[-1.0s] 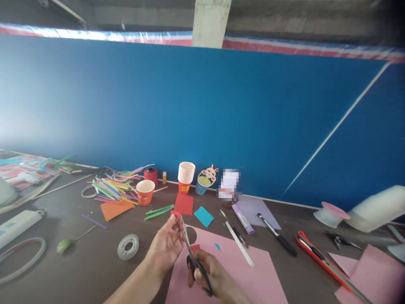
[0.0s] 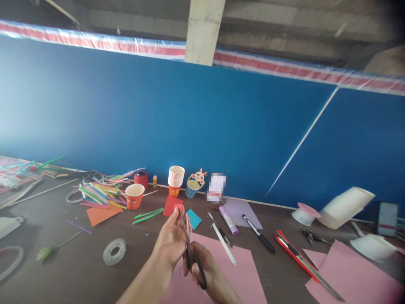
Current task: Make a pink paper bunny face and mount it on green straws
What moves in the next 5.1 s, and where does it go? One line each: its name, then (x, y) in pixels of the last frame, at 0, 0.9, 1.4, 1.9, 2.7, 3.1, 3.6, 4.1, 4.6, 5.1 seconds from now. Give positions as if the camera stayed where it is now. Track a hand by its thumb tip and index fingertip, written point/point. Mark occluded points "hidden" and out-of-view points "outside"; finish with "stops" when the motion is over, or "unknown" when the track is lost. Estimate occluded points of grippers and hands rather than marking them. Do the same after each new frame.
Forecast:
black-handled scissors: (189, 247) (187, 247) (185, 247) (191, 244) (200, 240) (206, 237) (203, 237) (202, 239) (190, 248) (186, 252)
small red paper cutout: (180, 208) (178, 212) (179, 213) (184, 221) (183, 224) (191, 245) (189, 246) (189, 245) (175, 230) (174, 229)
left hand: (179, 211)/(180, 209) (176, 215)/(176, 213) (179, 215)/(179, 215) (184, 221)/(186, 221) (182, 223)/(183, 224) (194, 244)/(193, 250) (191, 246)/(192, 249) (191, 246)/(191, 252) (175, 229)/(175, 234) (176, 232)/(174, 235)
right hand: (194, 264)/(187, 260) (191, 264)/(186, 260) (190, 264)/(185, 258) (195, 255)/(186, 257) (196, 247)/(197, 251) (196, 245)/(202, 241) (192, 245)/(201, 245) (193, 243)/(199, 243) (187, 256)/(193, 257) (185, 265)/(193, 262)

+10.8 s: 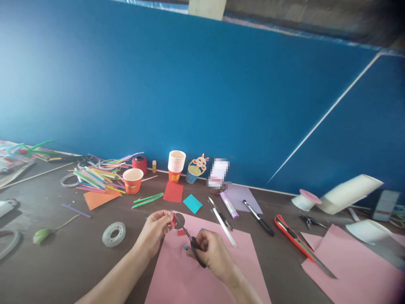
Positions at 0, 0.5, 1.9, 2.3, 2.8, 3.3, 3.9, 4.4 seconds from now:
black-handled scissors: (190, 239) (191, 239) (195, 233) (192, 235) (208, 223) (205, 224) (205, 224) (203, 228)
small red paper cutout: (173, 220) (173, 220) (188, 240) (189, 240) (191, 232) (188, 230) (187, 231) (188, 234)
left hand: (174, 214)/(173, 218) (174, 214)/(173, 219) (188, 241)/(190, 246) (188, 240)/(190, 247) (194, 237)/(193, 241) (190, 232)/(188, 236) (189, 231)/(188, 235) (190, 236)/(190, 239)
right hand: (189, 251)/(200, 249) (189, 251)/(202, 249) (194, 239)/(197, 237) (196, 243)/(196, 238) (196, 229)/(202, 227) (194, 230)/(200, 229) stops

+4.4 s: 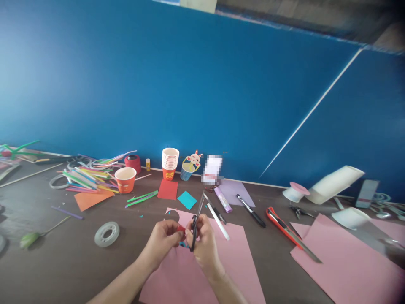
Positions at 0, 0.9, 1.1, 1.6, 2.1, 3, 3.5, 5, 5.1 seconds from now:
black-handled scissors: (196, 223) (192, 224) (182, 232) (180, 234) (180, 233) (180, 233) (180, 234) (186, 237) (186, 237)
small red paper cutout: (182, 230) (174, 217) (172, 214) (172, 214) (172, 213) (173, 213) (172, 214) (170, 217) (170, 217)
left hand: (183, 231)/(183, 235) (174, 215)/(174, 218) (170, 213)/(172, 212) (170, 214)/(171, 214) (170, 214)/(170, 213) (170, 214)/(170, 213) (170, 214)/(170, 213) (171, 216)/(169, 218) (171, 216)/(169, 218)
right hand: (187, 229)/(192, 226) (184, 229)/(189, 228) (179, 239)/(185, 239) (176, 242)/(182, 241) (176, 240)/(182, 241) (175, 242)/(184, 240) (174, 242)/(183, 240) (177, 251)/(191, 245) (178, 250)/(191, 245)

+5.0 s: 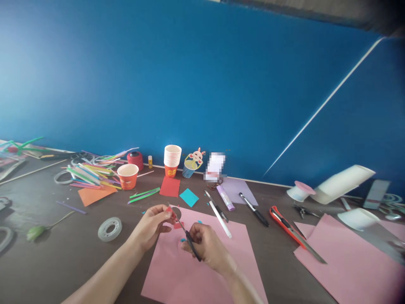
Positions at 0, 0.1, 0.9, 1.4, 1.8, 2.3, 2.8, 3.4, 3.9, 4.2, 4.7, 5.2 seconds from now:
black-handled scissors: (188, 234) (188, 234) (188, 233) (188, 233) (187, 233) (188, 234) (188, 234) (196, 219) (198, 218) (200, 217) (195, 219) (190, 232)
small red paper cutout: (172, 214) (172, 214) (172, 213) (172, 211) (171, 212) (171, 213) (171, 213) (174, 216) (183, 226) (186, 225) (182, 224) (170, 211)
left hand: (173, 213)/(171, 215) (173, 213)/(170, 215) (171, 209)/(169, 213) (170, 210)/(169, 212) (170, 209)/(169, 212) (170, 209)/(168, 213) (170, 209)/(168, 213) (174, 212)/(173, 217) (183, 224)/(182, 229) (187, 230)/(187, 228) (184, 222)/(182, 229) (170, 209)/(169, 212)
right hand: (179, 247)/(192, 242) (180, 246)/(193, 242) (180, 246)/(194, 241) (181, 244)/(194, 242) (180, 246)/(194, 243) (182, 246)/(195, 242) (182, 247)/(196, 243) (185, 228)/(195, 226) (186, 227)/(194, 224) (188, 225)/(195, 222) (183, 227)/(192, 225) (190, 238)/(193, 242)

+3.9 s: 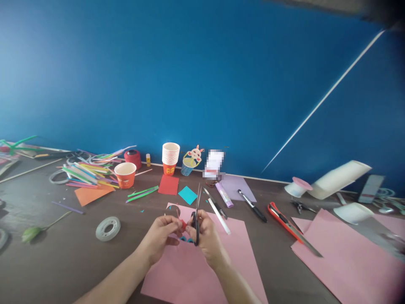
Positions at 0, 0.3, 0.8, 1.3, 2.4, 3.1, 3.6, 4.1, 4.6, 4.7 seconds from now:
black-handled scissors: (197, 216) (199, 215) (194, 217) (189, 230) (191, 234) (191, 233) (192, 233) (194, 230) (239, 211) (249, 218)
small red paper cutout: (182, 225) (185, 223) (181, 222) (168, 210) (166, 209) (167, 209) (168, 210) (171, 216) stops
left hand: (182, 222)/(181, 227) (186, 228)/(186, 226) (183, 221)/(181, 227) (169, 207)/(168, 210) (166, 206)/(166, 210) (166, 206)/(166, 210) (168, 207)/(168, 212) (173, 215)/(174, 219) (171, 208)/(170, 214) (171, 208)/(170, 214)
right hand: (185, 225)/(193, 222) (187, 223)/(194, 220) (182, 225)/(191, 223) (189, 236)/(193, 240) (190, 241)/(198, 243) (190, 239)/(198, 243) (190, 240)/(199, 243) (193, 235)/(199, 243) (237, 215)/(244, 218) (251, 223)/(259, 227)

